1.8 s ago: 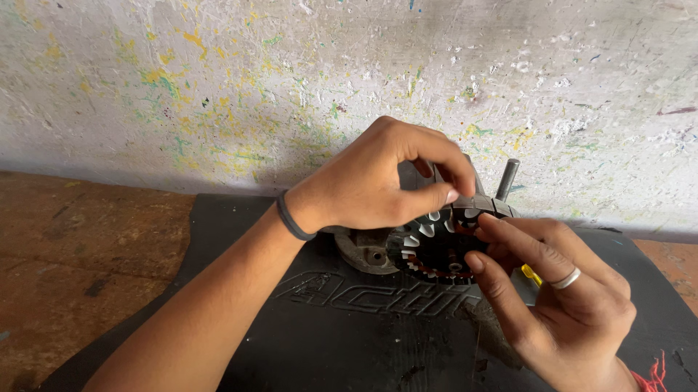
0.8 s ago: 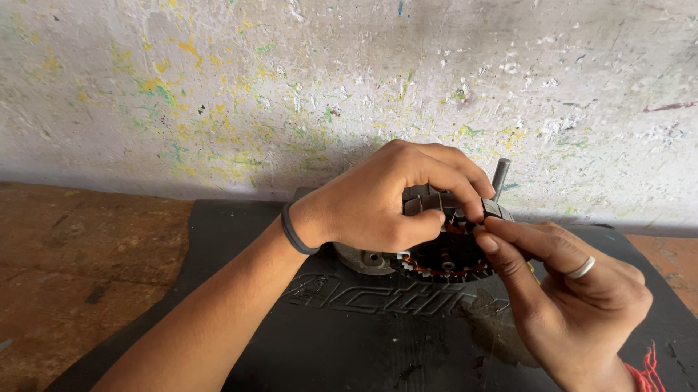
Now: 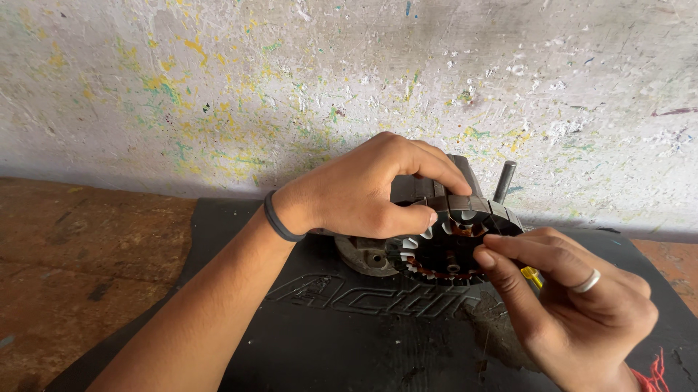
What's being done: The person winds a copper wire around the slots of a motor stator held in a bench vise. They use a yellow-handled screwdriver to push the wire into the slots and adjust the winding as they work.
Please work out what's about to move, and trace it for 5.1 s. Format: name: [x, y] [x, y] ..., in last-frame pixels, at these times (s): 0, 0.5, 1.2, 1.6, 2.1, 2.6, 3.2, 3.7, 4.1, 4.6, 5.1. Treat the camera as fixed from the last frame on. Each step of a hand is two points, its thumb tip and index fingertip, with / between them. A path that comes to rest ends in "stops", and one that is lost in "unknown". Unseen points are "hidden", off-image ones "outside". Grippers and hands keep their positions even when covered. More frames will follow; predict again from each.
yellow-handled screwdriver: [533, 278] [533, 278] [533, 278] [533, 278] [533, 278] [533, 278] [533, 278] [533, 278] [545, 296] [605, 218] [624, 139]
thin copper wire: [467, 231] [471, 227] [474, 229] [475, 236] [464, 256] [460, 260] [437, 291] [452, 281] stops
left hand: [428, 220]/[463, 196] [419, 225]/[444, 208] [430, 233]/[458, 213] [450, 248]/[459, 213] [461, 245]/[472, 209] [445, 252]/[446, 227] [460, 241]/[474, 205] [466, 248]/[477, 197] [462, 238]/[474, 193] [462, 248]/[481, 190] [466, 250]/[483, 204]
right hand: [488, 248]/[497, 242] [494, 235]/[501, 223] [504, 242]/[509, 228] [493, 258]/[494, 245] [476, 290]/[471, 286] [471, 308]/[472, 313] outside [459, 315]/[455, 304] [536, 282]/[554, 279] [597, 217]/[592, 211] [658, 127]/[597, 160]

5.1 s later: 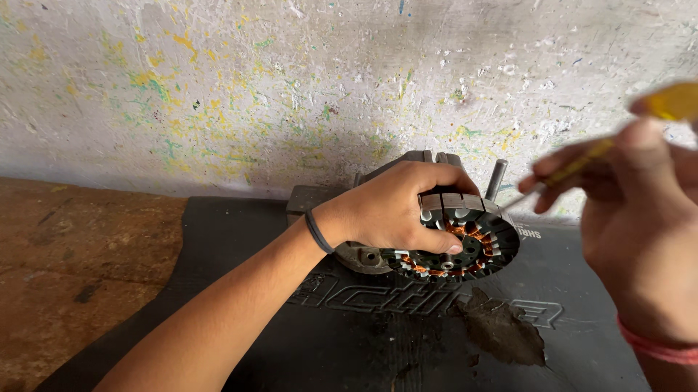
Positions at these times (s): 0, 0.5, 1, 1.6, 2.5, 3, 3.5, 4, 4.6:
yellow-handled screwdriver: [611, 144] [529, 121] [523, 121] [524, 136] [517, 75] [509, 79] [504, 84] [500, 88] [565, 80]
left hand: [458, 250]/[475, 204] [457, 256]/[471, 209] [459, 257]/[478, 204] [456, 255]/[474, 208] [459, 254]/[464, 215] stops
right hand: [643, 131]/[585, 163] [500, 152]/[553, 108] [484, 160]/[488, 164] [481, 171]/[492, 171] [493, 90]/[491, 118] [473, 111]/[474, 126] [471, 121]/[479, 148] [468, 124]/[473, 146] [532, 99]/[519, 114]

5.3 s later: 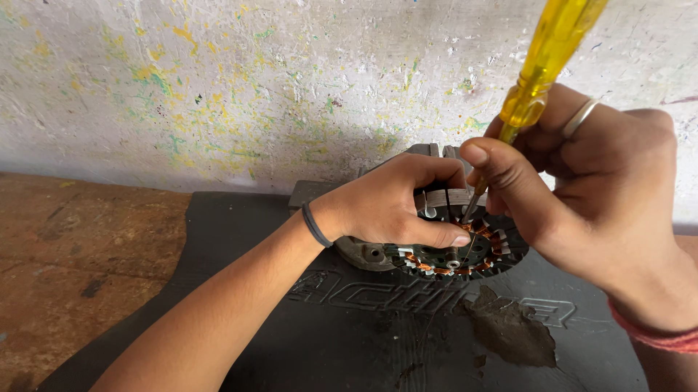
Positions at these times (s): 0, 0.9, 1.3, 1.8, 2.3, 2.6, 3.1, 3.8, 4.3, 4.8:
yellow-handled screwdriver: [522, 107] outside [588, 286] [572, 290] [536, 300] stops
thin copper wire: [457, 274] [457, 274] [457, 274] [466, 250] [469, 263] [475, 280] [481, 257] [483, 257] [488, 230] [446, 211]
left hand: [462, 245]/[453, 215] [466, 251]/[465, 211] [461, 251]/[468, 202] [452, 240]/[506, 184] [419, 247]/[499, 247] [427, 271]/[453, 269] [466, 269]/[450, 253] [454, 256]/[431, 242] [448, 233]/[475, 237] [415, 200]/[469, 184]
right hand: [478, 139]/[488, 139] [660, 89]/[625, 118] [565, 276]/[589, 288] [488, 250]/[502, 257] [467, 283]/[466, 280] [495, 307]/[502, 313] [499, 256]/[502, 249] [527, 273]/[500, 281] [546, 241]/[510, 223] [523, 236]/[531, 214]

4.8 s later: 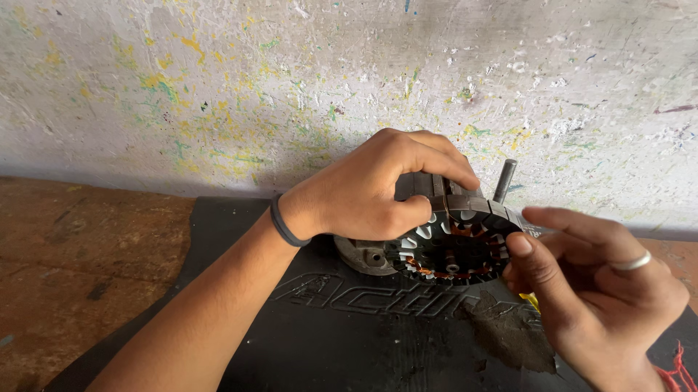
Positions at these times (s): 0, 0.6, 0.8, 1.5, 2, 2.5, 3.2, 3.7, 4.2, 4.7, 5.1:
thin copper wire: [449, 216] [462, 237] [458, 236] [463, 260] [488, 244] [484, 259] [464, 289] [457, 290] [442, 312] [452, 293] [444, 298]
left hand: [419, 205]/[472, 189] [417, 261]/[477, 190] [414, 265]/[478, 189] [420, 257]/[460, 193] [451, 238]/[474, 204] [450, 236]/[460, 211] [452, 242]/[461, 218] [458, 243]/[482, 204] [463, 246]/[478, 205] [436, 223]/[484, 192] [454, 234]/[484, 196]
right hand: [526, 240]/[534, 218] [471, 249]/[481, 224] [459, 242]/[471, 220] [458, 249]/[468, 233] [501, 252]/[516, 237] [478, 277]/[479, 271] [442, 339]/[463, 337] [424, 370]/[463, 379] [419, 374]/[437, 375] [466, 269]/[478, 263] [445, 315]/[435, 284]

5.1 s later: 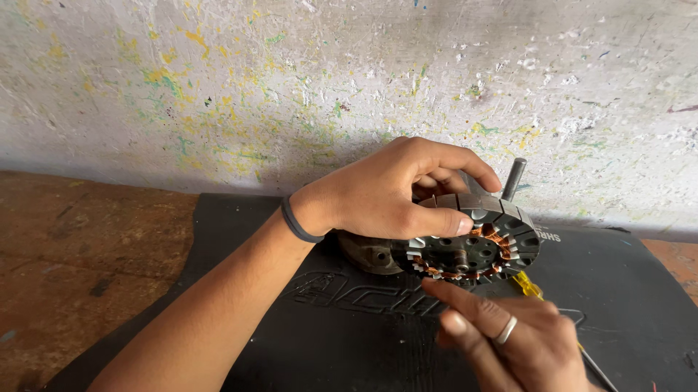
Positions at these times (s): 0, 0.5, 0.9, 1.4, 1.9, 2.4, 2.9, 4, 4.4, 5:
thin copper wire: [449, 296] [444, 313] [466, 288] [453, 295] [478, 287] [513, 242] [481, 227] [494, 246] [486, 256] [468, 294]
left hand: [461, 231]/[492, 192] [455, 234]/[512, 192] [443, 225]/[523, 197] [425, 251]/[498, 262] [438, 280]/[463, 265] [467, 228]/[487, 207] [437, 206]/[494, 197] [464, 233]/[482, 211] [465, 242]/[475, 222] [463, 249]/[471, 213]
right hand: [451, 313]/[441, 281] outside/[400, 370] [490, 247]/[469, 265] [437, 353]/[445, 345] [520, 315]/[524, 311] [534, 238]/[567, 238] [509, 242]/[516, 231] [510, 262]/[508, 249] [498, 277]/[487, 271] [461, 323]/[468, 328]

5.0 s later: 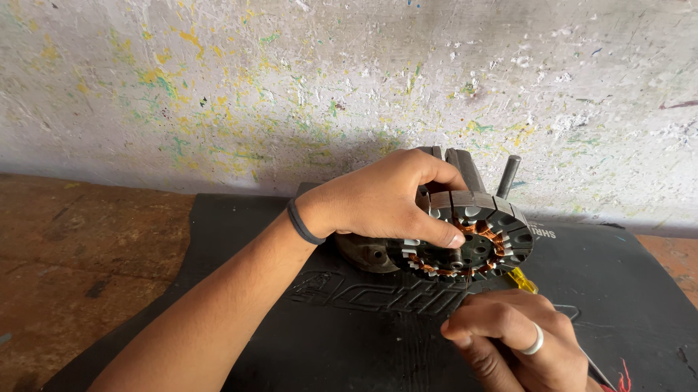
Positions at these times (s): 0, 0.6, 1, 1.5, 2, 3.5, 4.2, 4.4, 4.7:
yellow-handled screwdriver: [529, 289] [529, 289] [529, 289] [545, 298] [657, 169] [624, 112] [600, 136] [599, 142] [592, 134]
thin copper wire: [461, 292] [437, 303] [457, 289] stops
left hand: [455, 247]/[464, 211] [459, 240]/[468, 201] [472, 238]/[477, 181] [462, 234]/[448, 202] [462, 239]/[434, 208] [470, 239]/[453, 176] stops
right hand: [454, 321]/[460, 325] outside [496, 294]/[492, 286] [536, 309]/[560, 299] [605, 206]/[599, 202] [523, 155]/[587, 108] [516, 164]/[584, 117] [515, 164]/[575, 124] [508, 162]/[564, 121]

